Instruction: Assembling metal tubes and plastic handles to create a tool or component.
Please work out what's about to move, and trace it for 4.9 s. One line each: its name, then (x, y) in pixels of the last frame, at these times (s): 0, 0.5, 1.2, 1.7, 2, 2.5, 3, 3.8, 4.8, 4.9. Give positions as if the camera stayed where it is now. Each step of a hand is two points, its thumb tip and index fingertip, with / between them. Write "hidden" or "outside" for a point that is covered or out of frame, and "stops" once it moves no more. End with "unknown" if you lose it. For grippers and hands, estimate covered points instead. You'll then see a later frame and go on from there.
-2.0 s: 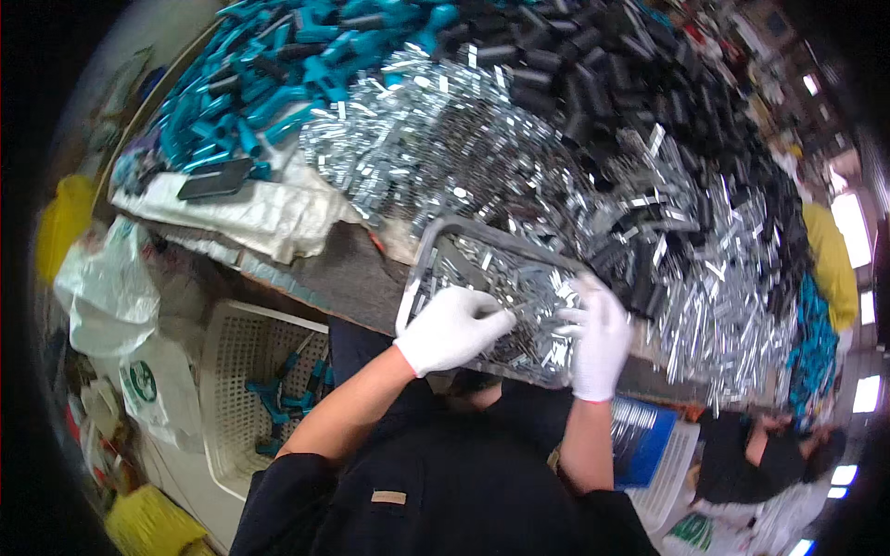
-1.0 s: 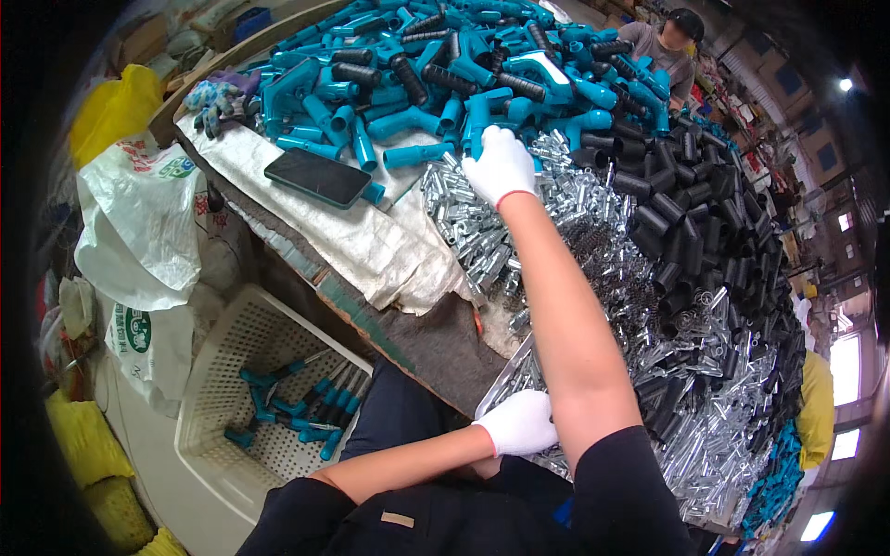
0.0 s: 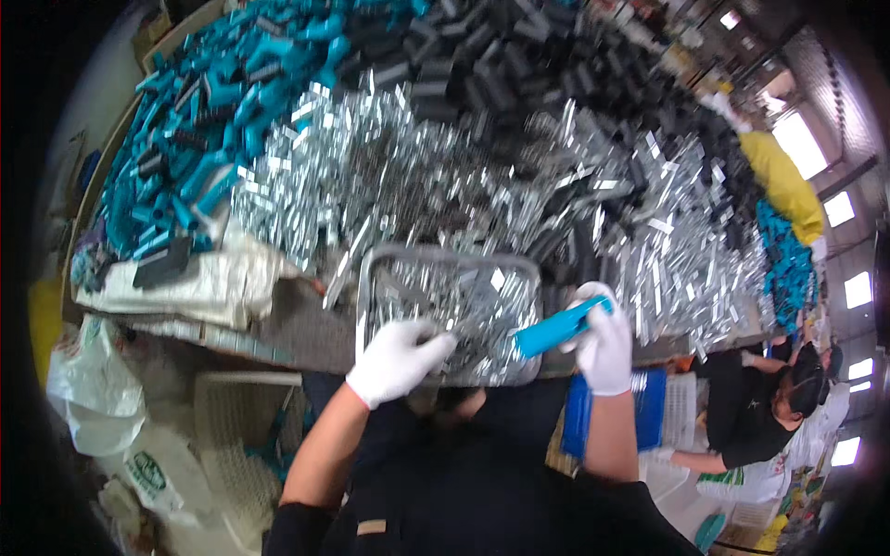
teal slotted plastic tube: (559, 327) (549, 346) (504, 364) (489, 358) (446, 328) (440, 322) (460, 324) (562, 295) (512, 330) (509, 327)
steel tube shaft assembly: (442, 338) (478, 366) (454, 379) hidden hidden hidden hidden (517, 351) (521, 406) (518, 401)
left hand: (449, 340)/(441, 356) (466, 376)/(455, 388) (450, 361)/(447, 370) (478, 371)/(477, 363) (437, 348)/(432, 331) (432, 339)/(426, 320) (454, 346)/(437, 314) (462, 327)/(457, 321) (501, 329)/(487, 334) (492, 321)/(478, 325)
right hand: (588, 308)/(580, 293) (574, 324)/(564, 320) (529, 347)/(517, 348) (500, 346)/(490, 346) (495, 314)/(494, 302) (480, 326)/(485, 323) (469, 331)/(482, 327) (578, 292)/(543, 280) (525, 328)/(491, 312) (523, 328)/(491, 313)

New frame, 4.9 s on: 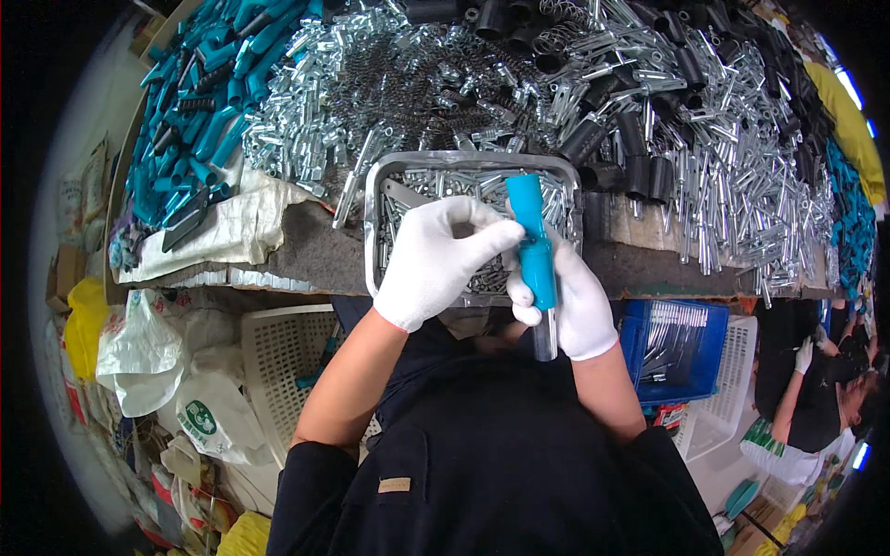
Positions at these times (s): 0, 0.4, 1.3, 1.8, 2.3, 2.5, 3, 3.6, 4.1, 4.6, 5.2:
teal slotted plastic tube: (531, 240) (541, 234) (516, 228) (519, 235) (537, 239) (581, 231) (687, 249) (659, 241) (638, 254) (653, 261) (705, 254)
steel tube shaft assembly: (545, 334) (551, 322) (531, 317) (535, 320) (548, 326) (574, 321) (648, 314) (634, 316) (630, 335) (626, 360) (649, 319)
small steel nut: (524, 234) (489, 226) hidden hidden hidden hidden hidden (638, 215) (634, 262) (653, 263) hidden
left hand: (514, 232)/(500, 238) (485, 232)/(478, 226) (469, 230)/(461, 212) (454, 212)/(455, 208) (459, 214)/(463, 209) (455, 200)/(459, 195) (624, 207)/(626, 202) (630, 213)/(628, 207) (626, 264)/(624, 258) (659, 268)/(638, 255) (655, 271)/(621, 259)
right hand: (553, 243)/(517, 224) (554, 234)/(523, 218) (531, 227)/(503, 218) (538, 227)/(506, 233) (554, 232)/(523, 236) (603, 228)/(570, 224) (706, 251)/(683, 218) (681, 241)/(650, 213) (659, 250)/(623, 240) (667, 258)/(635, 242) (716, 260)/(687, 231)

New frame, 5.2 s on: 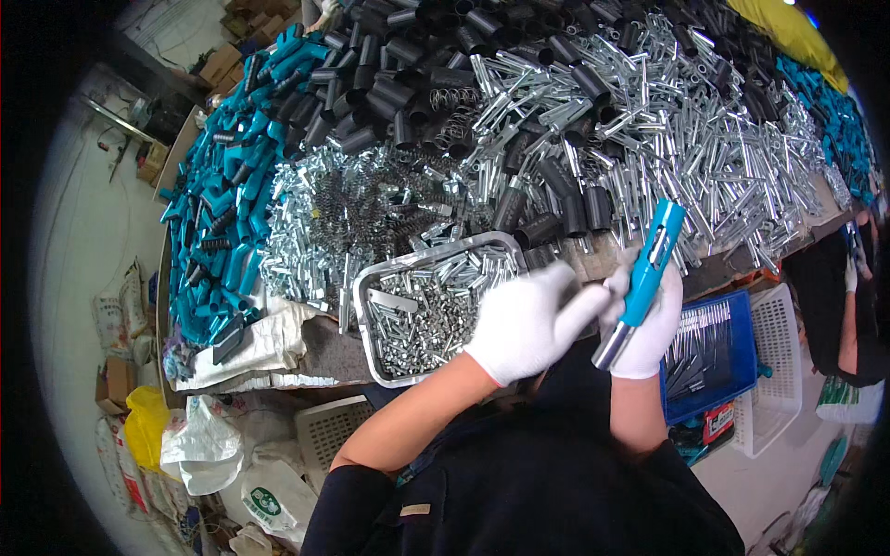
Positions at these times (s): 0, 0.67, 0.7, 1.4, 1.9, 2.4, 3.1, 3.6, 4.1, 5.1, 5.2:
teal slotted plastic tube: (652, 261) (608, 261) (604, 262) (515, 355) (534, 300) (514, 305) (478, 324) (499, 311) (492, 318) (479, 320) (485, 317)
steel tube shaft assembly: (612, 346) (588, 350) (587, 350) hidden hidden (539, 371) (523, 374) (513, 376) (509, 382) (499, 396) (507, 399)
black plastic sleeve: (510, 208) (509, 195) (504, 190) (498, 325) (527, 273) (501, 276) (464, 295) (492, 291) (484, 293) (471, 307) (478, 309)
coil spring: hidden hidden hidden hidden hidden (383, 183) (430, 272) (481, 257) (468, 263) (439, 278) (452, 278)
teal handle with black grip: hidden hidden hidden hidden hidden hidden hidden (259, 199) (263, 193) (354, 197) (372, 189)
left hand: (597, 301)/(567, 300) (506, 205)/(492, 188) (504, 202)/(491, 183) (502, 286)/(491, 288) (448, 214)/(442, 203) (381, 190)/(390, 183) (415, 257)/(412, 264) (273, 206)/(262, 217) (272, 205)/(260, 202) (376, 196)/(338, 169) (390, 190)/(349, 160)
right hand: (668, 262)/(624, 248) (632, 254)/(598, 254) (627, 256)/(593, 257) (507, 331)/(495, 349) (531, 278)/(522, 295) (505, 280)/(491, 282) (467, 309)/(463, 307) (498, 283)/(481, 292) (489, 297)/(472, 300) (469, 325)/(468, 313) (474, 329)/(477, 309)

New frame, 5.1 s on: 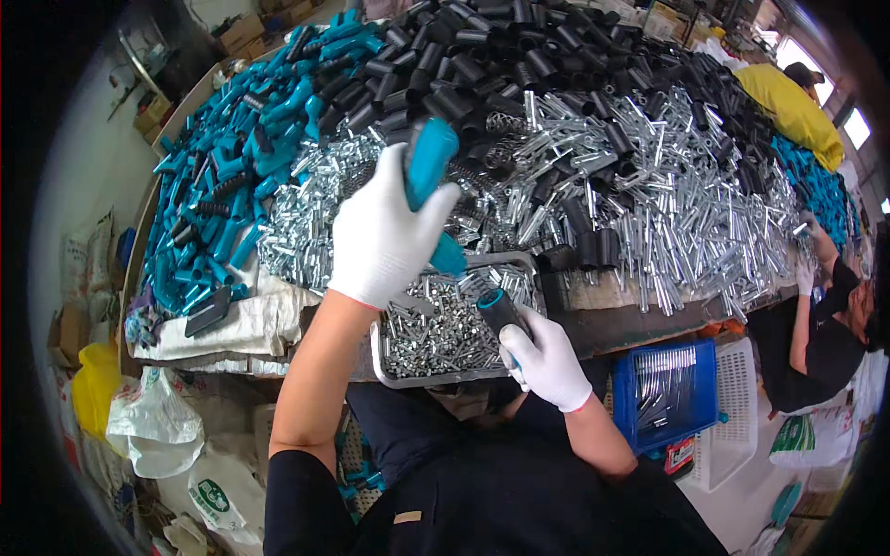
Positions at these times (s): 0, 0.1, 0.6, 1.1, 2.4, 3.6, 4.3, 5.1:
teal slotted plastic tube: (506, 329) (512, 328) (509, 335) (526, 325) (507, 316) (490, 400) (519, 343) (562, 310)
black plastic sleeve: (501, 317) (507, 319) (499, 324) (519, 316) (493, 303) (466, 379) (504, 329) (571, 273)
teal handle with black grip: (431, 188) (454, 185) (464, 198) (481, 181) (459, 212) (412, 306) (458, 269) (577, 198)
left hand: (453, 193)/(416, 158) (472, 191)/(433, 152) (467, 209)/(436, 158) (493, 190)/(457, 144) (472, 217)/(439, 197) (433, 183)/(465, 199) (490, 242)/(487, 181) (412, 223)/(401, 222)
right hand: (499, 332)/(492, 322) (504, 336)/(502, 320) (492, 342)/(500, 314) (513, 330)/(523, 303) (488, 323)/(507, 293) (488, 364)/(470, 376) (507, 341)/(488, 354) (540, 324)/(532, 335)

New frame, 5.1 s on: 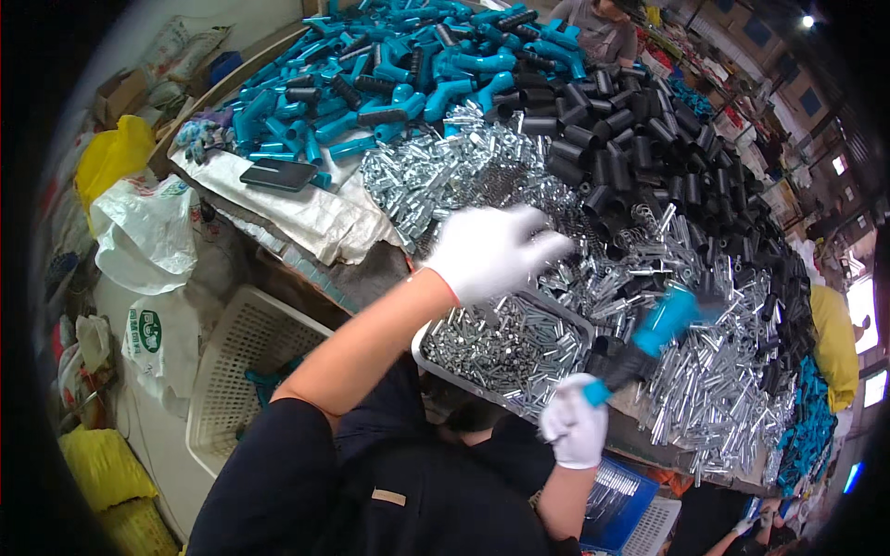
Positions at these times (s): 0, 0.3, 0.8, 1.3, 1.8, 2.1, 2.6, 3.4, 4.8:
teal slotted plastic tube: (604, 388) (621, 418) (620, 415) (619, 428) (626, 420) (626, 420) (636, 420) (522, 468) hidden
steel tube shaft assembly: hidden (579, 378) (583, 382) (569, 397) (579, 388) (580, 388) (589, 390) (485, 450) hidden
black plastic sleeve: (629, 364) (641, 442) (642, 433) (647, 445) (648, 437) (649, 437) (659, 439) (548, 480) hidden
teal handle with black grip: (673, 314) (668, 471) (665, 455) (682, 463) (669, 457) (668, 458) (680, 457) (612, 530) hidden
short steel insert: hidden hidden (538, 352) (544, 385) (562, 377) (561, 376) (573, 382) (472, 444) hidden
left hand: (543, 243)/(526, 232) (436, 218)/(419, 210) (530, 359)/(531, 339) (546, 377)/(529, 394) (575, 386)/(598, 357) (566, 383)/(600, 338) (563, 402)/(608, 340) (482, 461)/(495, 460) (445, 391)/(455, 376)
right hand: (579, 389)/(567, 393) (618, 402)/(590, 371) (585, 397)/(592, 371) (574, 409)/(580, 388) (595, 400)/(595, 381) (596, 398)/(594, 379) (611, 397)/(604, 384) (550, 464)/(534, 446) (440, 415)/(451, 411)

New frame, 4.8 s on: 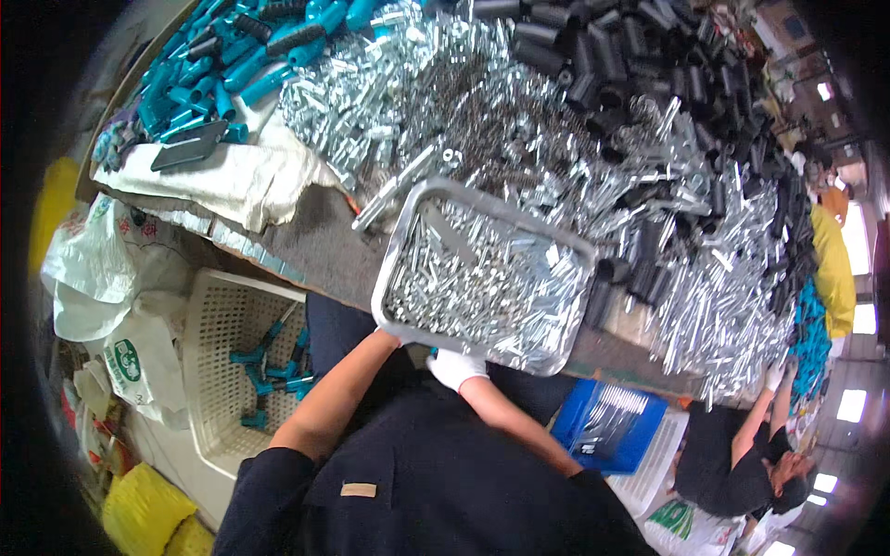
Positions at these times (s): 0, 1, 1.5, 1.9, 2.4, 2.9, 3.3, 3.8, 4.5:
teal handle with black grip: hidden hidden (448, 370) (168, 399) hidden hidden hidden hidden hidden
long steel rod: (398, 185) (398, 185) (398, 185) (398, 185) (398, 185) (458, 205) (456, 251) (473, 286) (477, 289)
left hand: (435, 330)/(443, 310) (501, 379)/(487, 367) (458, 384)/(450, 379) (149, 393)/(187, 397) (296, 230)/(295, 203) (461, 239)/(449, 236) (453, 276)/(456, 253) (469, 298)/(472, 290) (470, 301)/(473, 294)
right hand: (435, 357)/(445, 348) (453, 341)/(439, 332) (482, 321)/(476, 325) (468, 330)/(441, 330) (473, 366)/(462, 369) (685, 327)/(684, 329) (713, 354)/(711, 357) (735, 351)/(743, 349) (736, 309)/(733, 309)

